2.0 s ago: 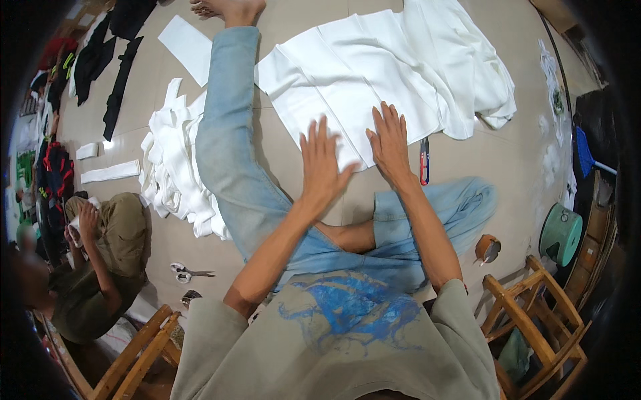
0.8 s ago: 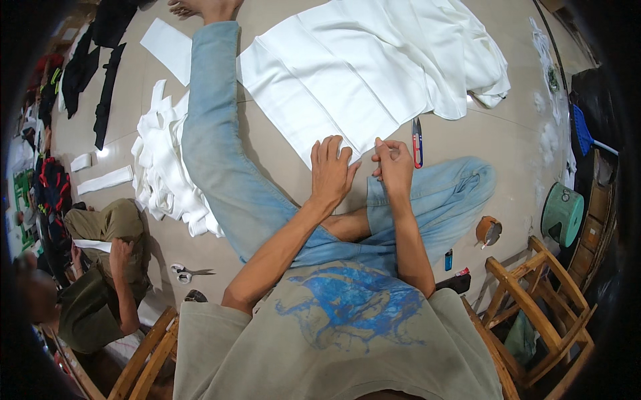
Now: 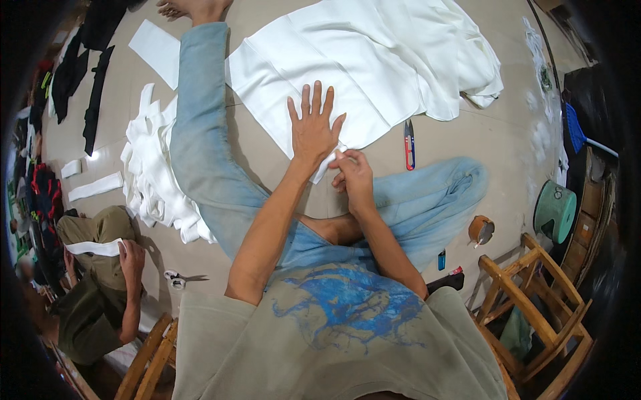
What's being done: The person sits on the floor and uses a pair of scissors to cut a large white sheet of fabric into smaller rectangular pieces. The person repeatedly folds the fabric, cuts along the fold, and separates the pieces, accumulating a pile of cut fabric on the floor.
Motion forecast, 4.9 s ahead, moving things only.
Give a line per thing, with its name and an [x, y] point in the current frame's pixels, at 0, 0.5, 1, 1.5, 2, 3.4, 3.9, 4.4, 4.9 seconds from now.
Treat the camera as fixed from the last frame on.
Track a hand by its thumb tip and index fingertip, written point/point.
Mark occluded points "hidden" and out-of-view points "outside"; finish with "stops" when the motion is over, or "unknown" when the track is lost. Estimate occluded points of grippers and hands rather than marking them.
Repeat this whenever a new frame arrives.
large white fabric sheet: [363, 65] [358, 69] [363, 67] [362, 66] [360, 65] [374, 67] [377, 64] [366, 70] [354, 65]
left hand: [343, 116]/[331, 88] [337, 114]/[326, 87] [329, 119]/[306, 92] [327, 138]/[294, 116] [323, 137]/[293, 114] [285, 58]/[280, 62] [258, 28]/[261, 21] [266, 64]/[261, 67] [260, 70]/[262, 71]
right hand: [340, 149]/[339, 158] [348, 156]/[348, 179] [361, 155]/[361, 164] [365, 121]/[369, 123] [353, 128]/[349, 112] [321, 142]/[347, 109] [325, 155]/[354, 119] [330, 167]/[355, 134] [276, 60]/[275, 58]

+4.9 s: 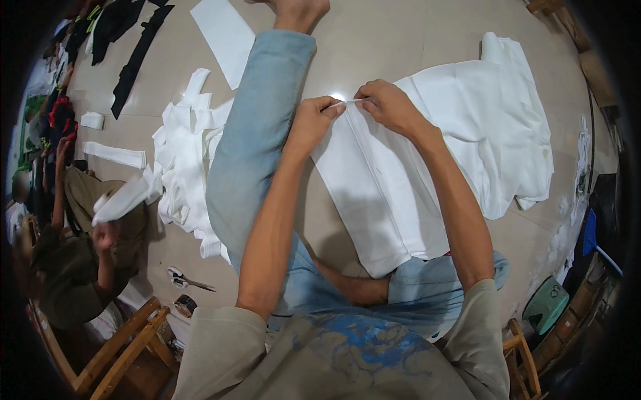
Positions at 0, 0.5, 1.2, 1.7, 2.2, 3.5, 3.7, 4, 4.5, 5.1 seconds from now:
left hand: [343, 108]/[343, 108] [344, 100]/[344, 102] [347, 100]/[343, 98] [347, 102]/[344, 100] [343, 103]/[343, 103] [344, 100]/[344, 100] [339, 101]/[340, 100] [343, 103]/[343, 103] [335, 93]/[334, 94] [337, 90]/[317, 72]
right hand: [364, 104]/[362, 100] [364, 99]/[362, 97] [363, 101]/[362, 99] [361, 101]/[361, 98] [360, 100]/[361, 100] [358, 102]/[357, 101] [358, 102]/[356, 101] [359, 102]/[357, 101] [355, 104]/[356, 103] [343, 85]/[348, 89]

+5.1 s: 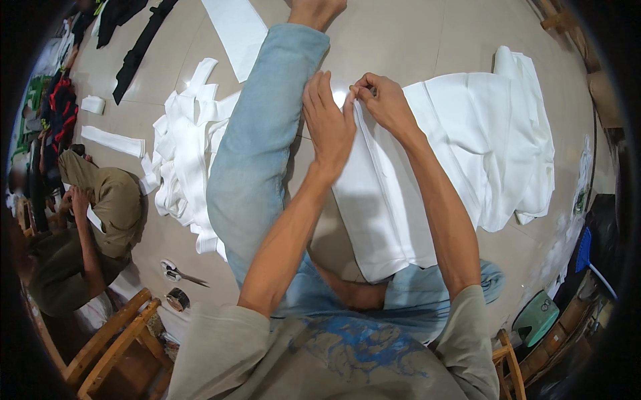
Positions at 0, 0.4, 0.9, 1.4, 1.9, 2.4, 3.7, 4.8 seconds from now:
large white fabric sheet: [449, 155] [429, 165] [450, 172] [444, 174] [452, 167] [450, 162] [450, 161] [441, 164]
left hand: [349, 92]/[331, 72] [396, 161]/[371, 125] [409, 177]/[396, 136] [369, 58]/[365, 68] [347, 46]/[331, 48] outside [311, 39]/[300, 48] [276, 6]/[270, 23]
right hand: [355, 88]/[360, 91] [359, 39]/[364, 40] outside [407, 9]/outside [360, 203]/[394, 185] [360, 207]/[390, 185] [339, 134]/[347, 139] [349, 164]/[355, 158]

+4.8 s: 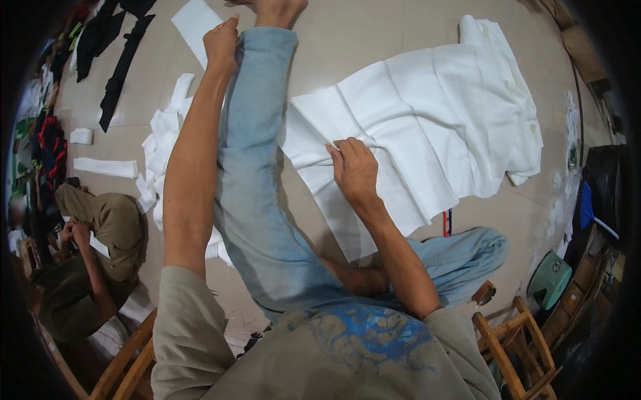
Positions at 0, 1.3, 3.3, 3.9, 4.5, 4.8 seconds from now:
large white fabric sheet: [421, 135] [414, 135] [421, 142] [425, 120] stops
left hand: [241, 15]/[237, 31] [233, 8]/[231, 18] outside unknown
right hand: [331, 150]/[336, 144] [369, 224]/[377, 219] [376, 235]/[382, 235] [485, 213]/[595, 118] [570, 279]/[586, 285] [542, 251]/[548, 261]

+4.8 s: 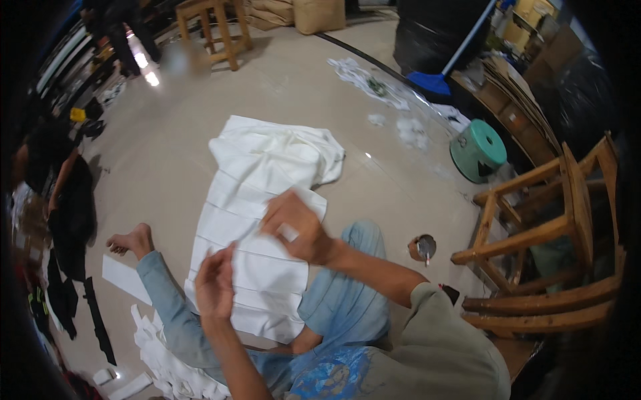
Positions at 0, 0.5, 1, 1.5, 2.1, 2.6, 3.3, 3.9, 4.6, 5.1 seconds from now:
large white fabric sheet: [262, 210] [262, 210] [262, 210] [262, 210] [262, 210] [259, 224] [238, 204] stops
white rectangular fabric strip: hidden [231, 318] [236, 320] [142, 338] [114, 270] stops
red and blue thread snips: [310, 260] [310, 260] [310, 260] [310, 260] [310, 260] [310, 260] [310, 260] [279, 249] [295, 260] [301, 270]
left hand: [198, 263]/[214, 260] [236, 326]/[221, 323] [215, 321]/[213, 319] [92, 329]/[102, 322] [105, 239]/[88, 238] [127, 221]/[115, 235] [131, 238]/[110, 246] [250, 299]/[225, 285] [243, 288]/[228, 274] [263, 263]/[251, 251]
right hand: [272, 221]/[275, 220] [439, 184]/[448, 183] [469, 127]/[475, 120] [339, 196]/[335, 195] [293, 275]/[284, 258] [240, 262]/[234, 236] [236, 249]/[235, 226] [270, 252]/[266, 242] [294, 264]/[293, 258] [286, 261]/[287, 265]

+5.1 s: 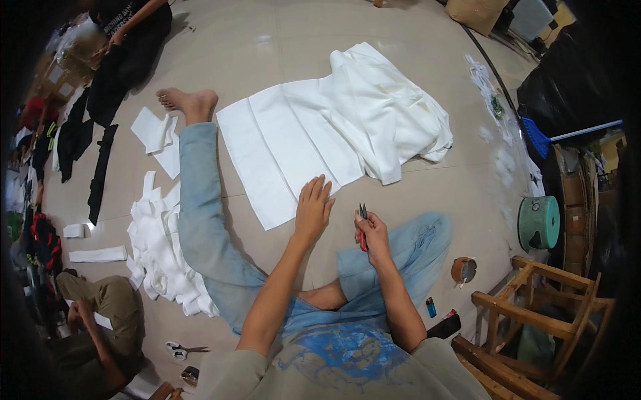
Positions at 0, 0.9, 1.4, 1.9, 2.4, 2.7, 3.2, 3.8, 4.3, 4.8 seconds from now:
large white fabric sheet: [335, 130] [330, 144] [330, 142] [333, 142] [337, 139] [339, 142] stops
red and blue thread snips: [363, 226] [340, 220] [337, 212] [373, 220] [386, 208] [382, 205] [379, 208] [368, 207] stops
left hand: [332, 200]/[328, 182] [323, 209]/[322, 208] [325, 210]/[324, 209] [338, 240]/[330, 241] [356, 200]/[351, 189] [345, 208]/[342, 205] [354, 213]/[348, 206] [362, 226]/[363, 221] [361, 226]/[362, 221] [365, 229]/[366, 226]
right hand: [359, 211]/[354, 214] [338, 218]/[341, 224] [336, 216]/[341, 213] [363, 217]/[371, 216] [381, 204]/[384, 204] [379, 202]/[379, 203] [373, 206]/[375, 205] [371, 213]/[375, 208] [371, 210]/[374, 206] [370, 208]/[374, 205]

